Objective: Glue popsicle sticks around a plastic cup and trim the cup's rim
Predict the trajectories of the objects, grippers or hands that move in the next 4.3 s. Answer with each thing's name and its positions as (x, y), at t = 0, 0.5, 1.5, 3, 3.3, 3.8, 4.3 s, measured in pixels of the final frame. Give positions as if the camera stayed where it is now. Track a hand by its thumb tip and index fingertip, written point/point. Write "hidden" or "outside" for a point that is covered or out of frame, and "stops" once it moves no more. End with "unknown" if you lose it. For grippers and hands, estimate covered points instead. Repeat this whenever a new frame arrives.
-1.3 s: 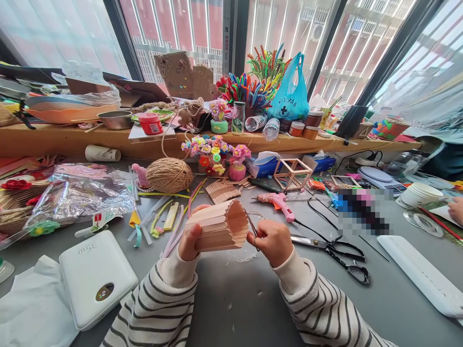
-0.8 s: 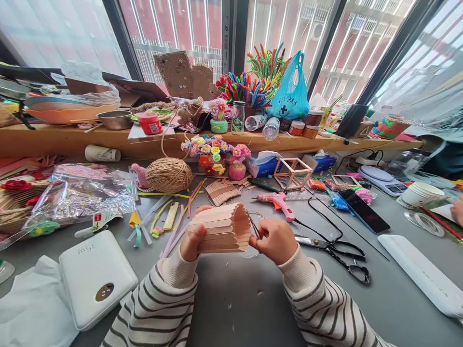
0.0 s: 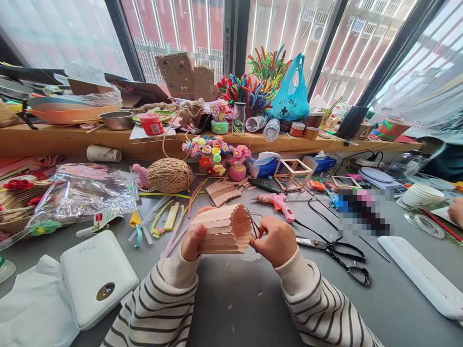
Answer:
right hand: (252, 233)/(263, 239) (252, 226)/(265, 242) (254, 224)/(266, 241) (253, 231)/(262, 237) (255, 224)/(265, 239) (253, 224)/(265, 241) (257, 229)/(263, 237)

